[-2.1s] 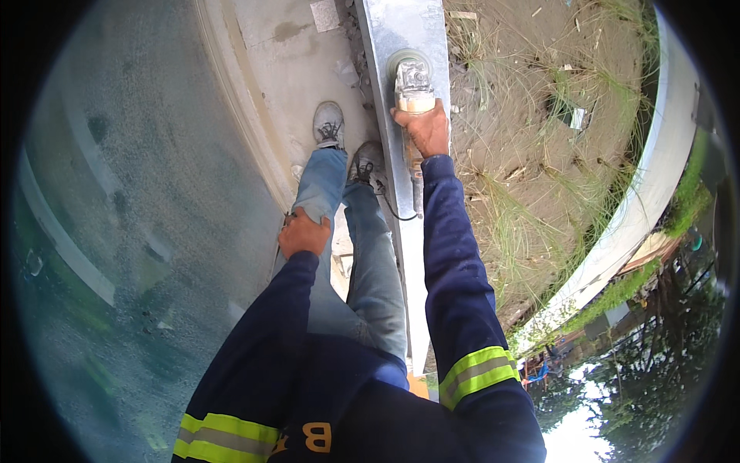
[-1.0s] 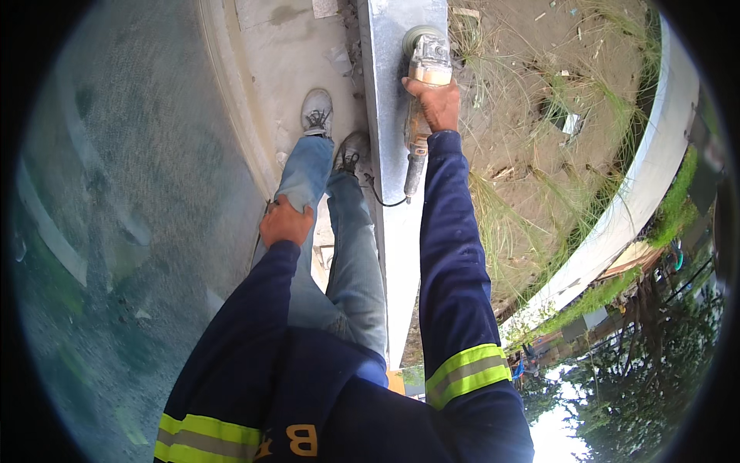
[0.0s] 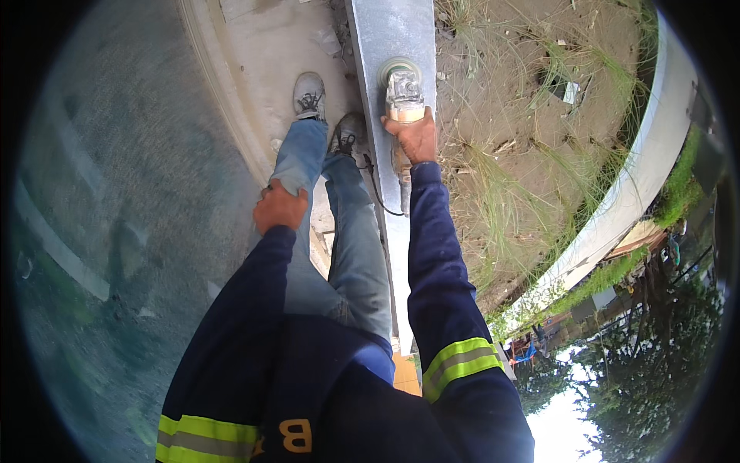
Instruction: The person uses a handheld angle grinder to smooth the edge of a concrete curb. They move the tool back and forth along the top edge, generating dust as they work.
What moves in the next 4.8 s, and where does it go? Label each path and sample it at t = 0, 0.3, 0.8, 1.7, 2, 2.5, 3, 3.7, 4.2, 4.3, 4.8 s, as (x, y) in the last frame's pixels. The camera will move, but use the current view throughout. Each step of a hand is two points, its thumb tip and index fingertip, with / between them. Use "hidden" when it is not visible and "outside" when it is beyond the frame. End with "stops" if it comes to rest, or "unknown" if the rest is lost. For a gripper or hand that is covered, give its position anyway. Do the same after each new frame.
dusty corded angle grinder: (405, 120) (407, 111) (410, 106) (406, 105) (414, 111) (416, 110) (411, 111) (406, 107) (406, 105) (411, 104) (412, 107)
right hand: (386, 120)/(413, 113) (387, 107)/(413, 99) (390, 100)/(411, 92) (385, 104)/(412, 96) (392, 106)/(414, 99) (394, 106)/(415, 98) (389, 108)/(415, 100) (383, 104)/(410, 95) (385, 102)/(410, 96) stops

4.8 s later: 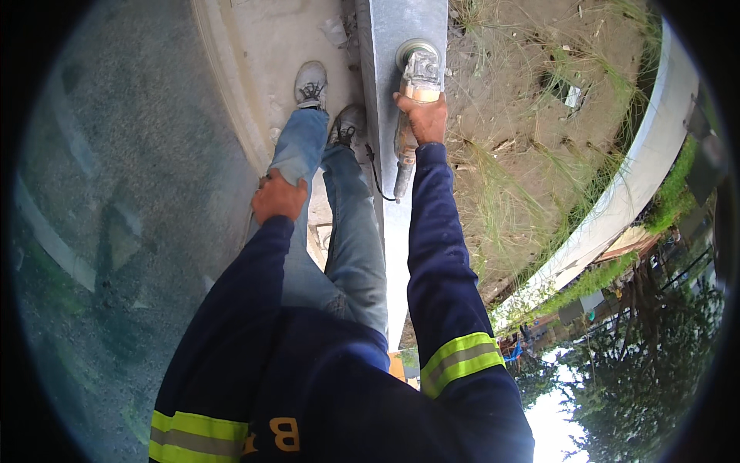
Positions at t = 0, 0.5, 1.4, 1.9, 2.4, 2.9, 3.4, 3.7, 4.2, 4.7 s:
dusty corded angle grinder: (419, 102) (419, 107) (414, 113) (421, 105) (411, 104) (413, 105) (423, 101) (410, 82) (409, 89) (440, 97)
right hand: (397, 96)/(422, 91) (397, 99)/(420, 95) (393, 109)/(419, 102) (399, 98)/(421, 91) (390, 100)/(417, 95) (391, 101)/(418, 95) (401, 94)/(422, 89) (389, 80)/(417, 74) (387, 86)/(416, 80) (424, 83)/(439, 86)

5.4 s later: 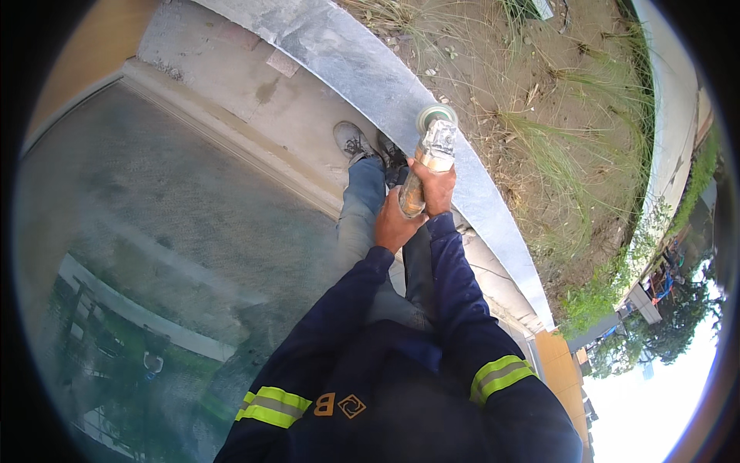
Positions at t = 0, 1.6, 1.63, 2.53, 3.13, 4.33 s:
dusty corded angle grinder: (430, 164) (344, 129) (347, 130) (393, 126) (388, 115) (392, 124)
left hand: (426, 214)/(401, 186) (370, 160)/(357, 144) (372, 163)/(358, 147) (409, 161)/(389, 143) (403, 149)/(383, 134) (407, 161)/(389, 144)
right hand: (410, 159)/(430, 151) (330, 134)/(363, 123) (332, 136)/(365, 126) (373, 122)/(399, 120) (366, 110)/(394, 108) (374, 123)/(399, 120)

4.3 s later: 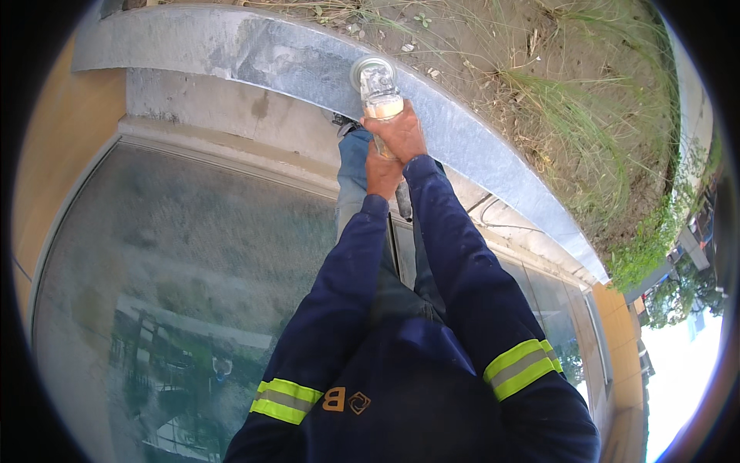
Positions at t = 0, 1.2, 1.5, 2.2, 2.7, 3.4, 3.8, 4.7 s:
dusty corded angle grinder: (385, 116) (405, 123) (403, 149) (406, 137) (387, 137) (404, 152) (396, 144) (402, 141)
left hand: (410, 151)/(388, 136) (425, 160)/(401, 145) (422, 178)/(401, 161) (418, 170)/(401, 151) (402, 173)/(388, 153) (420, 184)/(401, 161) (420, 173)/(400, 152) (427, 174)/(404, 158)
right hand: (362, 123)/(392, 110) (384, 128)/(413, 121) (382, 147)/(411, 139) (383, 140)/(413, 131) (372, 149)/(399, 137) (385, 154)/(407, 143) (377, 146)/(398, 134) (384, 145)/(404, 131)

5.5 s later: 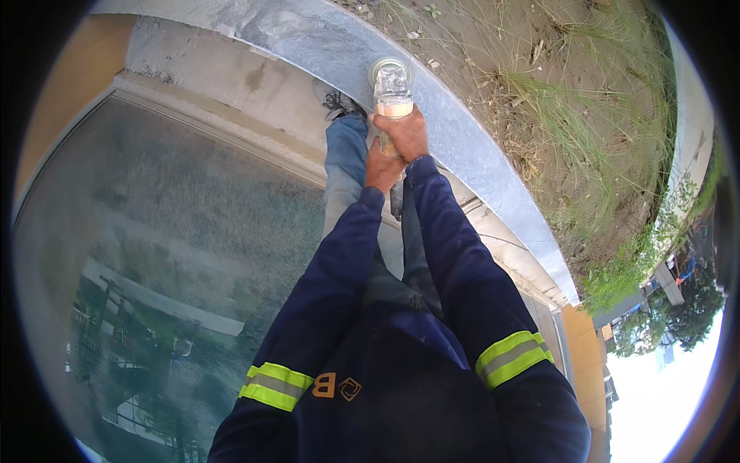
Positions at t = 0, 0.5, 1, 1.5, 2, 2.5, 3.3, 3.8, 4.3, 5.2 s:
dusty corded angle grinder: (393, 117) (383, 118) (385, 130) (389, 132) (393, 132) (407, 114) (415, 101) (418, 100) (421, 109) (406, 102)
left hand: (413, 152)/(392, 133) (410, 149)/(386, 131) (412, 160)/(390, 140) (410, 164)/(389, 144) (412, 174)/(389, 147) (379, 220)/(342, 215) (366, 207)/(339, 211) stops
right hand: (370, 119)/(391, 110) (362, 126)/(386, 113) (364, 135)/(389, 123) (366, 135)/(387, 122) (372, 131)/(389, 119) (387, 118)/(404, 103) (392, 107)/(410, 92) (396, 106)/(414, 92) (399, 116)/(422, 100) (388, 111)/(412, 95)

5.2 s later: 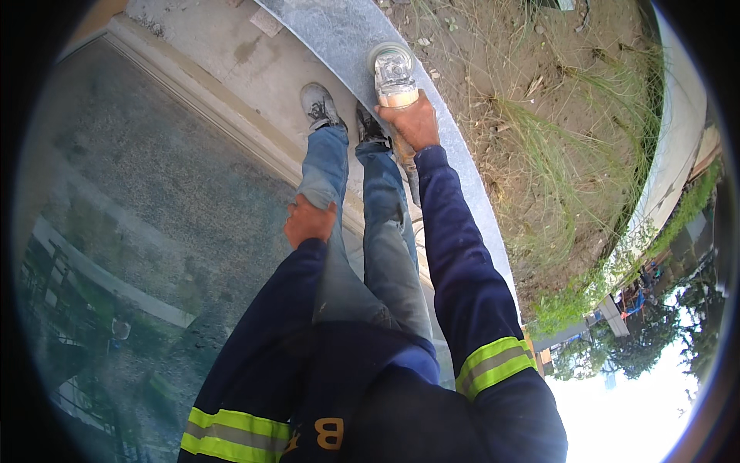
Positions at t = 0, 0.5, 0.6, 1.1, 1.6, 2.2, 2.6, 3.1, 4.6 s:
dusty corded angle grinder: (399, 105) (398, 107) (406, 107) (404, 101) (425, 125) (413, 122) (410, 120) hidden (402, 114)
right hand: (380, 110)/(406, 99) (379, 110)/(406, 100) (383, 109)/(410, 100) (382, 102)/(408, 92) (403, 127)/(423, 116) (391, 129)/(412, 113) (393, 129)/(412, 112) unknown

